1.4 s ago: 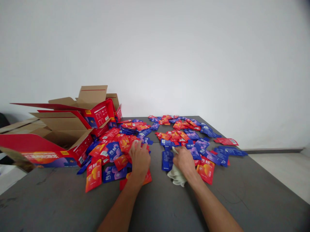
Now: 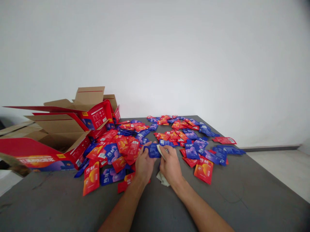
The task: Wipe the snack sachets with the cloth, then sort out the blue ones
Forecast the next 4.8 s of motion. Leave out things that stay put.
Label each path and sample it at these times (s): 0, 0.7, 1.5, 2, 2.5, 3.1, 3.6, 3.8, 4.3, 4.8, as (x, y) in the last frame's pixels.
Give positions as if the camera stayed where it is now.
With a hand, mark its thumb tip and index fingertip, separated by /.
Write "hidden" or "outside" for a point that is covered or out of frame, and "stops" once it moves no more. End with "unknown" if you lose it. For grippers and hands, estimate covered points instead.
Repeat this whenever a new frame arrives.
pale green cloth: (163, 175) (165, 176) (163, 175) (164, 170) (163, 178) (166, 172) (175, 170) (177, 170) (177, 174) (166, 172)
blue snack sachet: (154, 151) (154, 153) (156, 149) (157, 147) (157, 151) (156, 160) (144, 145) (135, 148) (132, 150) (132, 150)
blue snack sachet: hidden hidden hidden hidden hidden hidden (165, 162) (165, 162) (167, 161) (153, 154)
right hand: (165, 156)/(158, 147) (167, 153)/(161, 146) (160, 157)/(159, 148) (164, 152)/(166, 147) (156, 161)/(154, 160) (164, 154)/(157, 150) (173, 156)/(165, 150) (177, 156)/(171, 150) (174, 154)/(171, 153) (164, 155)/(157, 148)

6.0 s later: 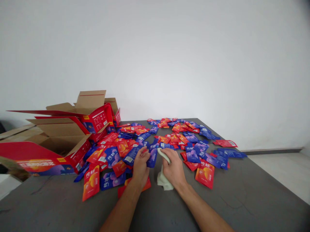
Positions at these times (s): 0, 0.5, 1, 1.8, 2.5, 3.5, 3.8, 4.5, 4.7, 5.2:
pale green cloth: (164, 175) (161, 182) (160, 183) (173, 181) (178, 176) (156, 165) (166, 179) (161, 182) (169, 171) (165, 184)
blue snack sachet: (152, 155) (153, 161) (151, 152) (149, 152) (146, 165) hidden hidden hidden hidden hidden
blue snack sachet: (167, 146) (167, 146) (167, 146) (167, 146) (171, 153) (157, 152) (154, 155) (155, 153) (159, 160) (152, 151)
left hand: (151, 153)/(147, 147) (152, 151)/(155, 152) (151, 152)/(154, 148) (154, 159)/(156, 156) (167, 159)/(169, 156) (159, 167)/(159, 148) (154, 156)/(152, 147) (151, 150)/(154, 146) (157, 153)/(161, 149) (154, 153)/(155, 146)
right hand: (165, 158)/(159, 151) (161, 162)/(152, 155) (158, 170)/(147, 164) (174, 162)/(169, 156) (180, 157)/(175, 151) (163, 169)/(150, 162) (165, 163)/(156, 158) (159, 164)/(150, 159) (169, 155)/(163, 148) (162, 166)/(152, 161)

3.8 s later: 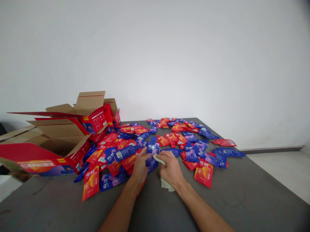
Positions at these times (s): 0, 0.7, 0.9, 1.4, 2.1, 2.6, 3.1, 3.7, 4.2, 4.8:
pale green cloth: (165, 179) (159, 181) (168, 171) (164, 183) (174, 183) (168, 178) (170, 171) (163, 176) (160, 182) (158, 176)
blue snack sachet: (153, 155) (154, 153) (158, 160) (151, 151) (146, 156) hidden hidden hidden hidden hidden
blue snack sachet: (172, 153) (172, 153) (172, 153) (172, 153) (167, 156) (157, 155) (162, 159) (155, 154) (154, 151) (154, 155)
left hand: (153, 155)/(151, 146) (150, 150)/(153, 146) (156, 153)/(160, 149) (153, 153)/(154, 146) (158, 161)/(162, 155) (157, 159)/(157, 151) (159, 168)/(163, 151) (153, 162)/(150, 145) (152, 151)/(153, 151) (153, 152)/(154, 152)
right hand: (164, 163)/(155, 158) (158, 164)/(149, 159) (168, 155)/(162, 147) (161, 165)/(151, 160) (170, 165)/(162, 159) (165, 158)/(159, 152) (170, 153)/(165, 146) (164, 158)/(156, 151) (157, 164)/(149, 158) (159, 165)/(149, 158)

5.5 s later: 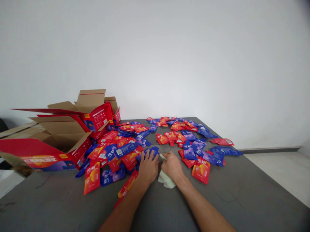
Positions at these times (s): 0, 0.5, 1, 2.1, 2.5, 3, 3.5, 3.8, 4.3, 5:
pale green cloth: (166, 179) (163, 179) (166, 176) (169, 173) (160, 178) (160, 173) (151, 165) (161, 172) (156, 176) (156, 175)
blue snack sachet: (151, 152) (137, 151) (141, 148) hidden hidden hidden hidden hidden hidden hidden
red snack sachet: hidden hidden (162, 139) (161, 144) (153, 151) (154, 158) (150, 149) stops
left hand: (159, 161)/(159, 154) (143, 160)/(146, 154) (150, 157)/(150, 154) (158, 151)/(158, 146) (150, 146)/(153, 148) (152, 148)/(159, 147) (150, 151)/(149, 144) (151, 150)/(147, 142) (152, 149)/(152, 143) (150, 149)/(148, 142)
right hand: (166, 162)/(161, 158) (161, 162)/(154, 155) (166, 158)/(161, 153) (170, 154)/(165, 148) (157, 162)/(149, 158) (162, 156)/(155, 148) (157, 167)/(146, 164) (163, 156)/(158, 149) (156, 158)/(149, 152) (155, 162)/(147, 159)

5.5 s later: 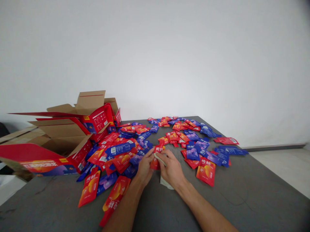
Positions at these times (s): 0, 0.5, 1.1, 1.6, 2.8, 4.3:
pale green cloth: (164, 179) (166, 180) (168, 180) (171, 178) (177, 172) (168, 175)
red snack sachet: (156, 157) (157, 160) (156, 152) (148, 152) (145, 156) (145, 156)
red snack sachet: hidden hidden (163, 141) (163, 141) (169, 147) (158, 161)
left hand: (157, 155)/(157, 147) (159, 156)/(160, 148) (158, 158)/(159, 148) (151, 158)/(152, 155) (174, 156)/(174, 151) (159, 174)/(163, 148)
right hand: (161, 159)/(155, 154) (164, 156)/(159, 150) (165, 160)/(160, 157) (169, 156)/(165, 153) (179, 151)/(176, 149) (167, 155)/(160, 148)

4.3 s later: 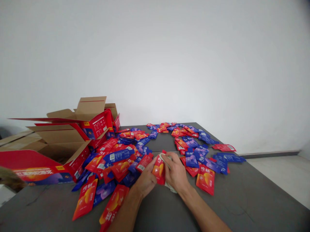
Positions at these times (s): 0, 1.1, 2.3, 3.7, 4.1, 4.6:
pale green cloth: (169, 183) (164, 187) (169, 185) (171, 191) stops
red snack sachet: (159, 169) (153, 161) (159, 170) (140, 159) (136, 165) (136, 165)
red snack sachet: hidden hidden hidden (155, 170) (154, 165) (155, 162)
left hand: (159, 182)/(163, 155) (152, 157)/(150, 151) (158, 161)/(160, 160) (146, 163)/(148, 157) (160, 173)/(162, 163) (156, 166)/(155, 158)
right hand: (167, 162)/(160, 155) (161, 170)/(153, 167) (165, 165)/(159, 158) (167, 169)/(162, 168) (168, 169)/(164, 167) (165, 166)/(160, 162)

